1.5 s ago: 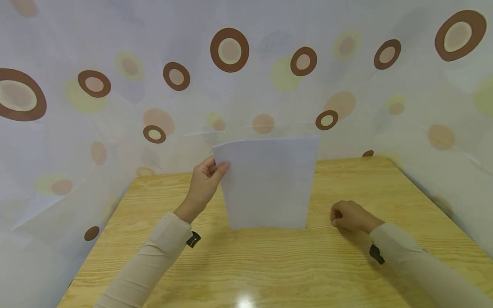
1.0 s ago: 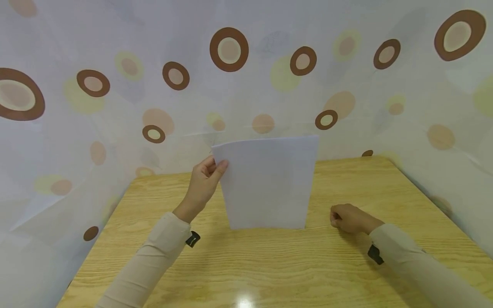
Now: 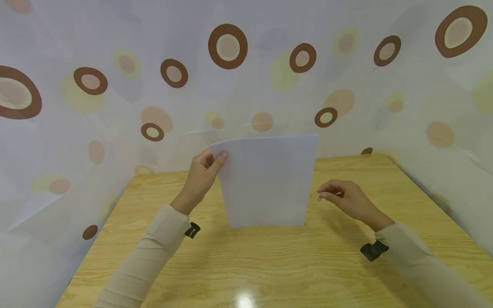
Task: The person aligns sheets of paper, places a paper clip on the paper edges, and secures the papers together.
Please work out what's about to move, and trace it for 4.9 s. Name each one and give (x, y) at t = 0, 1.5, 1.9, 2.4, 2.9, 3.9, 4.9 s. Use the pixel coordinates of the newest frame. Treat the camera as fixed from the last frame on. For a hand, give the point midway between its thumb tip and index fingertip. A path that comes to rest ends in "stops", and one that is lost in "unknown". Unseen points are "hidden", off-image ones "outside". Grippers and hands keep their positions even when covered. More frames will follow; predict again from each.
small blue paper clip: (319, 198) (314, 179) (308, 178) (303, 175) (287, 158) (231, 140) (221, 142)
left hand: (235, 153) (231, 152) (230, 153) (231, 153) (230, 153) (225, 150) (226, 150)
right hand: (322, 193) (322, 177) (317, 176) (312, 173) (295, 157) (236, 136) (227, 137)

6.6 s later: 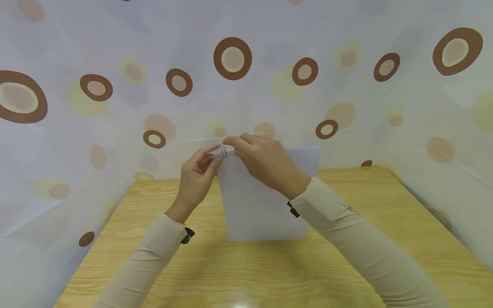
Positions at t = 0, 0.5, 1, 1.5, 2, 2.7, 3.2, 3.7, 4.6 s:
small blue paper clip: (224, 152) (224, 153) (224, 155) (225, 157) (225, 159) (224, 162) stops
left hand: (228, 153) (227, 154) (227, 156) (228, 156) (228, 157) (236, 169) (241, 177) (241, 179) (237, 216)
right hand: (237, 149) (238, 152) (238, 153) (241, 154) (241, 155) (240, 156) (280, 154) (312, 169) (306, 215)

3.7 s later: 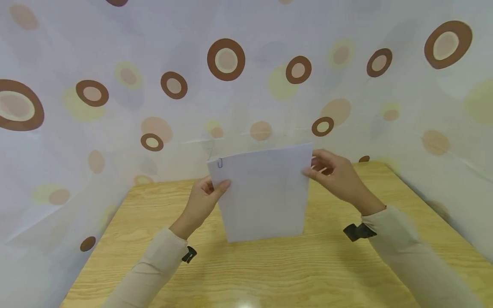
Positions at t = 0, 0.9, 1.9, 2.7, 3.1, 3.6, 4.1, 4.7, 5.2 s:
stack of white paper sheets: (263, 195) (263, 195) (262, 197) (265, 213) (266, 217) (266, 218) stops
small blue paper clip: (220, 163) (219, 163) (225, 147) (233, 168) (236, 173) (235, 182) stops
left hand: (238, 178) (235, 215) (236, 218) (240, 226) (238, 228) stops
right hand: (308, 167) (304, 213) (306, 215) (305, 222) stops

